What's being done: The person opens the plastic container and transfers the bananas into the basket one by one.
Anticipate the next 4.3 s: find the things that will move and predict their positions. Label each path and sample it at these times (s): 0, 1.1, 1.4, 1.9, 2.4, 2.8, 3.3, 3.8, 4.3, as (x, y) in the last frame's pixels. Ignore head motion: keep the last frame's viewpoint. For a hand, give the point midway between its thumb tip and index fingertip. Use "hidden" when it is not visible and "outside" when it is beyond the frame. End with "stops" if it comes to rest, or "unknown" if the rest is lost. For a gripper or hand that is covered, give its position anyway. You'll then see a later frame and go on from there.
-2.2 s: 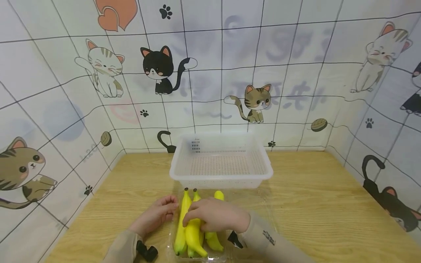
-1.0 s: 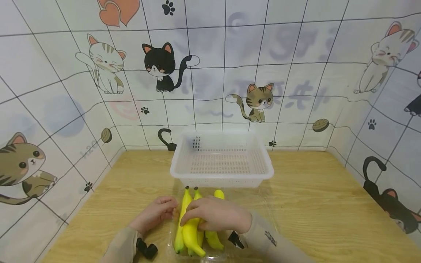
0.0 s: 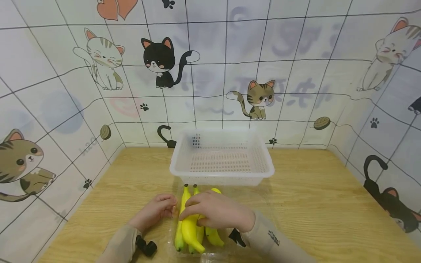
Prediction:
small yellow banana: (189, 229) (192, 222) (193, 220) (195, 214) (199, 205) (201, 201) (203, 198) (205, 195) (207, 193)
right hand: (192, 221) (195, 215) (196, 213) (199, 208) (203, 199) (205, 196) (208, 191) (209, 189) (210, 186)

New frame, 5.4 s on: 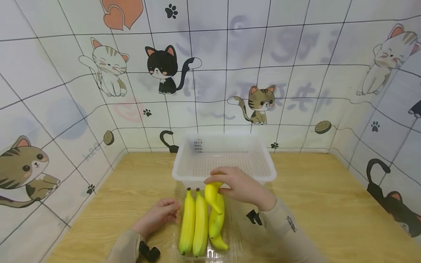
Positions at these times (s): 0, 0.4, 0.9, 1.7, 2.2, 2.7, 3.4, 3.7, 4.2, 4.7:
small yellow banana: (210, 193) (209, 189) (209, 182) (204, 169) (199, 163) (197, 157) (194, 156) (193, 157) stops
right hand: (214, 187) (213, 184) (212, 177) (207, 166) (202, 160) (201, 155) (198, 155) stops

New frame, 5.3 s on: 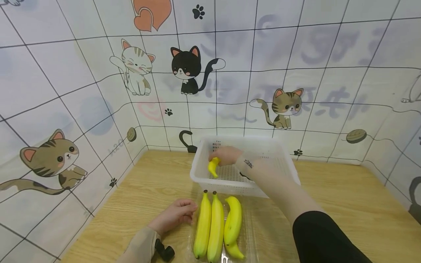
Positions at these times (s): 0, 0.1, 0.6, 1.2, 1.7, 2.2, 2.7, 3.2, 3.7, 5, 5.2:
right hand: (217, 164) (216, 165) (217, 168) (219, 169) (219, 170) (221, 163) (228, 173) (224, 175) (222, 175) (218, 187) (217, 200)

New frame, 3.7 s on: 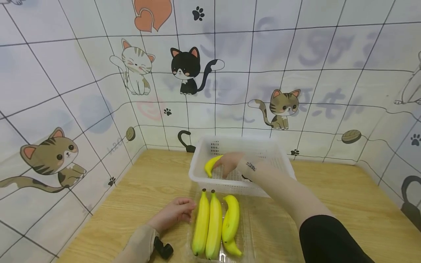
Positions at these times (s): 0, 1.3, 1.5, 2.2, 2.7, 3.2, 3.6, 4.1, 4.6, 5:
right hand: (221, 175) (216, 186) (216, 198) (214, 232) (215, 234) (217, 235) stops

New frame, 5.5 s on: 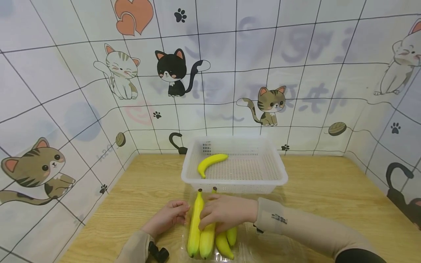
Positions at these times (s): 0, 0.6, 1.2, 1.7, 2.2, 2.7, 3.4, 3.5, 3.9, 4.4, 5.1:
large yellow banana: (209, 225) (200, 221) (201, 220) (202, 220) (197, 219) (199, 222) (203, 221) (204, 221) (204, 219) (203, 219) (203, 216)
right hand: (210, 233) (201, 226) (199, 228) (200, 226) (195, 226) (198, 225) (203, 223) (203, 223) (204, 221) (203, 220) (205, 218)

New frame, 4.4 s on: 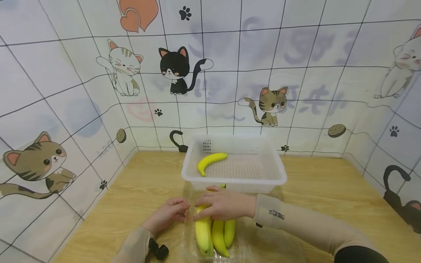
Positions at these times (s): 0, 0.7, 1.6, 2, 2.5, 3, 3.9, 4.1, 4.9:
large yellow banana: (203, 216) (204, 214) (204, 202) (205, 196) (206, 186) (206, 178) (207, 167) (207, 165) (207, 158)
right hand: (204, 218) (205, 215) (206, 204) (206, 198) (208, 190) (207, 182) (209, 171) (209, 168) (209, 161)

